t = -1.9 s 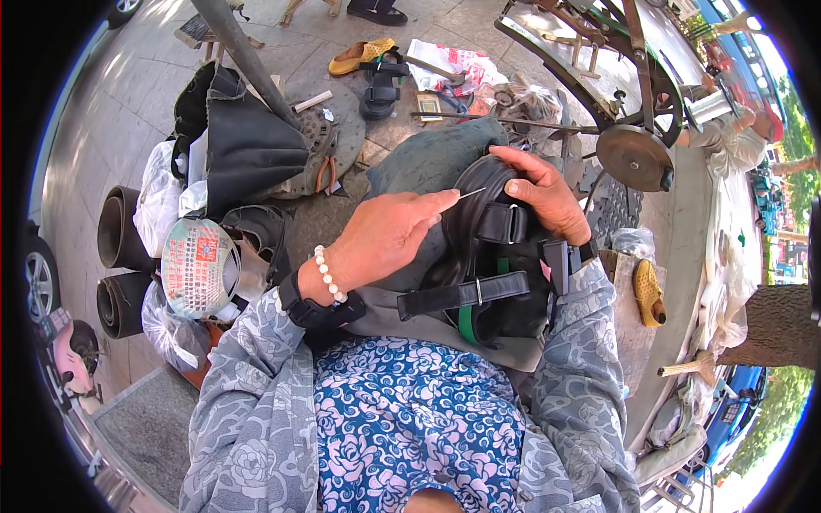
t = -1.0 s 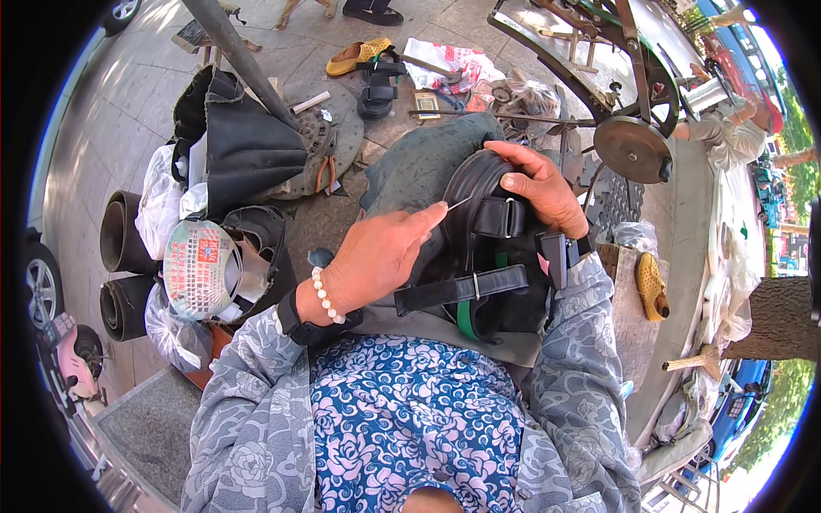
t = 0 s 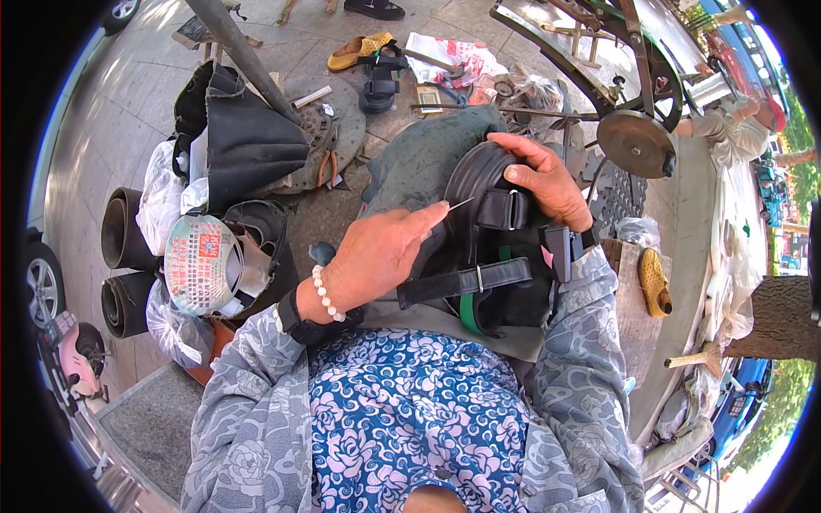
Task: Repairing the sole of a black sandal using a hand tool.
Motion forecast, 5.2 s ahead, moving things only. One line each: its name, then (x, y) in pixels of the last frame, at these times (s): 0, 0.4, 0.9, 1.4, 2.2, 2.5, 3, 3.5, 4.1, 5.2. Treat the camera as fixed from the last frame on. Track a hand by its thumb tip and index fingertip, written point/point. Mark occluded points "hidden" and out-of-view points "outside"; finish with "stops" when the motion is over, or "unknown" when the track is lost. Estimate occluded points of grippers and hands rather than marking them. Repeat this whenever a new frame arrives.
metal stitching awl: (453, 206) (454, 212) (466, 181) (464, 183) (460, 179) (462, 182) (460, 184) (467, 179) (468, 188) (469, 199)
left hand: (418, 236)/(444, 205) (415, 233)/(444, 207) (421, 201)/(455, 181) (425, 205)/(461, 183) (413, 202)/(454, 181) (420, 204)/(458, 182) (413, 202)/(453, 182) (424, 190)/(457, 175) (417, 185)/(456, 181) (419, 189)/(468, 194)
right hand: (504, 173)/(490, 140) (513, 185)/(500, 146) (504, 183)/(488, 147) (502, 183)/(488, 145) (504, 180)/(489, 145) (504, 182)/(489, 146) (503, 183)/(489, 145) (502, 180)/(489, 143) (501, 194)/(493, 152) (500, 206)/(496, 160)

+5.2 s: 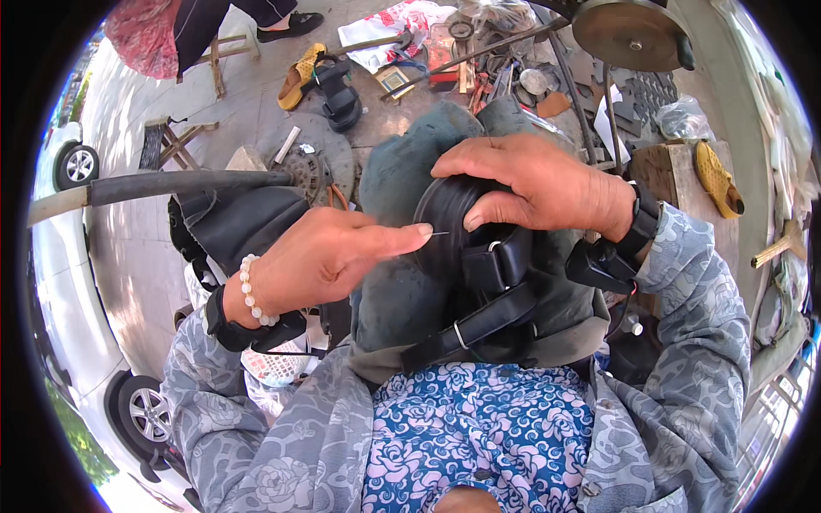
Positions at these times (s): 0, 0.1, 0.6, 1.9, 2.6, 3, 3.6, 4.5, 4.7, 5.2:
black strap sandal: (477, 269) (476, 267) (474, 270) (474, 272) (471, 271) (470, 271) (470, 273) (472, 240) stops
metal stitching awl: (435, 233) (432, 230) (427, 233) (424, 238) (422, 236) (424, 235) (427, 233) (374, 234) stops
left hand: (378, 250)/(426, 233) (380, 249)/(427, 231) (367, 251)/(418, 233) (374, 271)/(413, 243) (361, 259)/(417, 234) (361, 253)/(417, 236) (374, 256)/(422, 237) (462, 364)/(508, 353) (457, 357)/(485, 348) (444, 325)/(458, 320)
right hand: (472, 225)/(444, 170) (472, 225)/(443, 169) (472, 227)/(443, 170) (474, 228)/(460, 188) (469, 223)/(441, 175) (466, 227)/(454, 184) (465, 225)/(455, 187) (474, 421)/(501, 396) (483, 414)/(487, 395) (558, 381)/(553, 376)

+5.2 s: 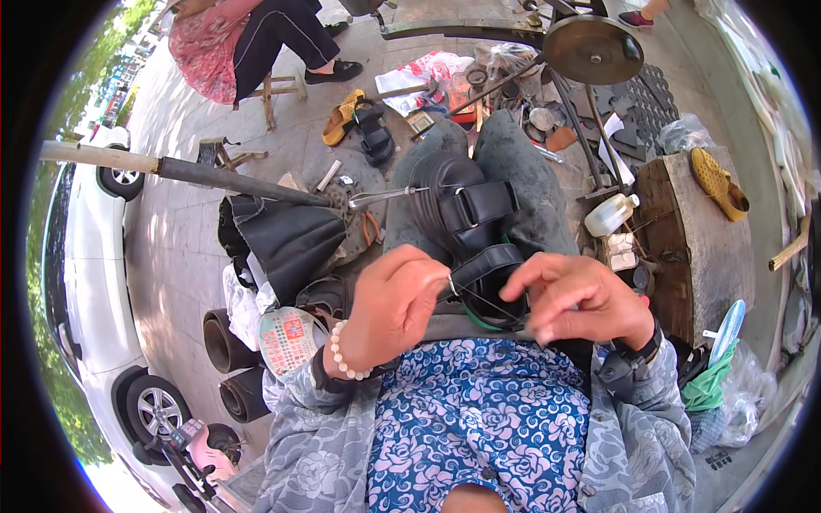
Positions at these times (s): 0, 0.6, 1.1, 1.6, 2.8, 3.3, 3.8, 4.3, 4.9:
black strap sandal: (471, 227) (471, 227) (421, 252) (432, 229) (451, 238) (461, 228) stops
metal stitching awl: (382, 196) (402, 199) (359, 262) (359, 231) (387, 236) (397, 214) stops
thin black thread: (490, 305) (480, 262) hidden hidden hidden hidden hidden hidden hidden
left hand: (437, 284)/(445, 272) (393, 203)/(393, 195) (359, 266)/(356, 268) (367, 245)/(349, 246) (390, 251)/(373, 244) (399, 225)/(387, 220) (397, 226)/(375, 224) stops
right hand: (539, 333)/(534, 330) (504, 218)/(500, 227) (449, 246)/(449, 246) (448, 242)/(424, 218) (458, 258)/(460, 252) (480, 231)/(473, 227) (480, 222)/(453, 202) (470, 230)/(449, 205) (458, 228)/(462, 234)

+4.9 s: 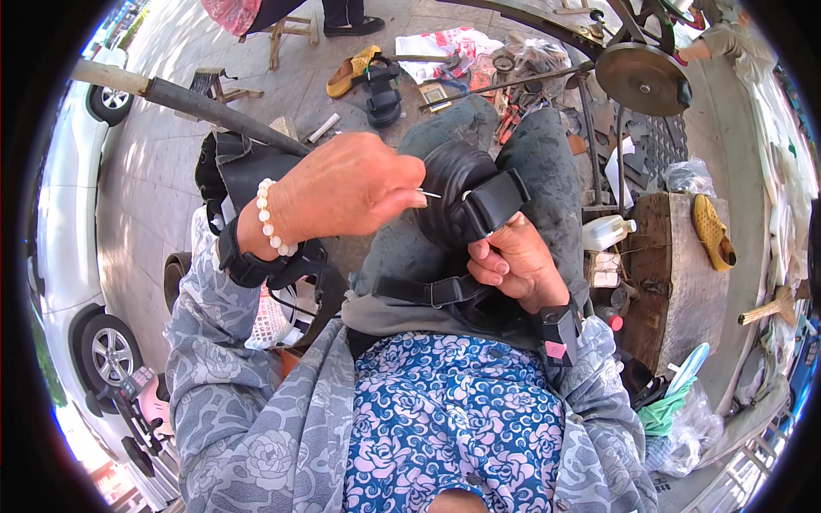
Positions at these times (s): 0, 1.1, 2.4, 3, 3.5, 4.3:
metal stitching awl: (423, 194) hidden (427, 187) (425, 202) (413, 213) (410, 209)
left hand: (414, 202)/(389, 190) (430, 194)/(421, 174) (393, 198)/(411, 183) (403, 214)/(401, 201) (387, 227)/(394, 203) (395, 225)/(390, 204)
right hand: (475, 220)/(478, 227) (485, 223)/(487, 225) (495, 218)/(499, 216) (487, 243)/(479, 219) (483, 249)/(472, 227) (498, 248)/(487, 220)

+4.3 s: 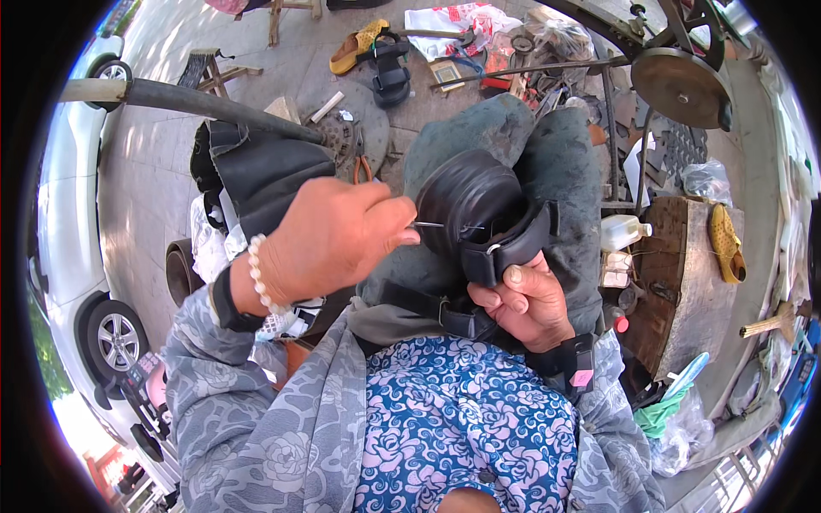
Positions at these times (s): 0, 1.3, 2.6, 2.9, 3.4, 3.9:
black strap sandal: (482, 236) (482, 247) (491, 245) (485, 240) (486, 240) (503, 242)
left hand: (403, 243)/(398, 220) (408, 232)/(394, 213) (480, 193)/(490, 193) (483, 207)/(504, 208) (484, 201)/(488, 201) (497, 180)/(489, 183)
right hand: (514, 273)/(505, 240) (549, 277)/(539, 267) (507, 237)/(513, 215) (502, 244)/(511, 220) (503, 235)/(513, 207) (502, 236)/(510, 214)

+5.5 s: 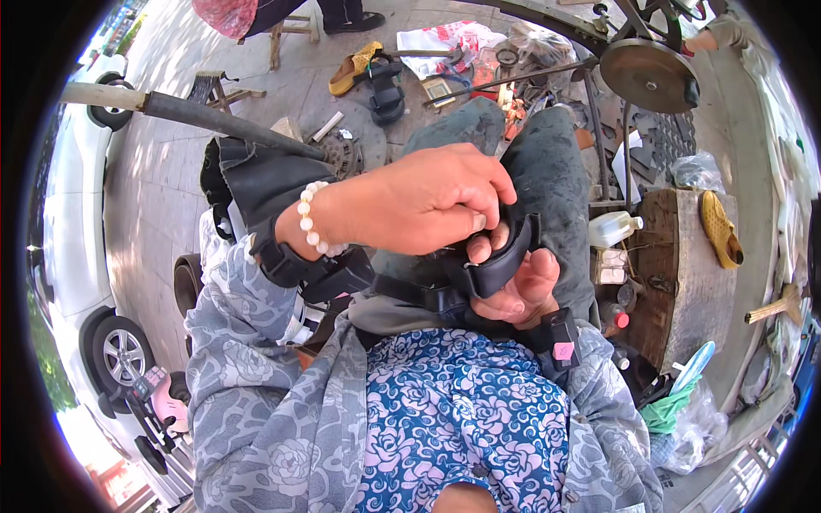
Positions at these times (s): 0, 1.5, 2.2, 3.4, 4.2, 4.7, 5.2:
black strap sandal: (481, 263) (465, 240) stops
metal stitching awl: (394, 210) (394, 210) hidden (411, 215) (409, 214) (408, 213) (412, 205)
thin black thread: hidden hidden (459, 183) (458, 203) (453, 212) (450, 209) (466, 205)
left hand: (465, 226)/(483, 231) (425, 143)/(432, 139) (441, 173)/(449, 167) (408, 224)/(395, 216) (407, 222)/(393, 215) (404, 221)/(391, 212) (431, 215)/(424, 162)
right hand: (554, 255)/(495, 237) (653, 283)/(646, 249) (481, 182)/(459, 177) (475, 209)/(474, 213) (468, 218)/(471, 219) (468, 209)/(468, 212) (482, 208)/(485, 207)

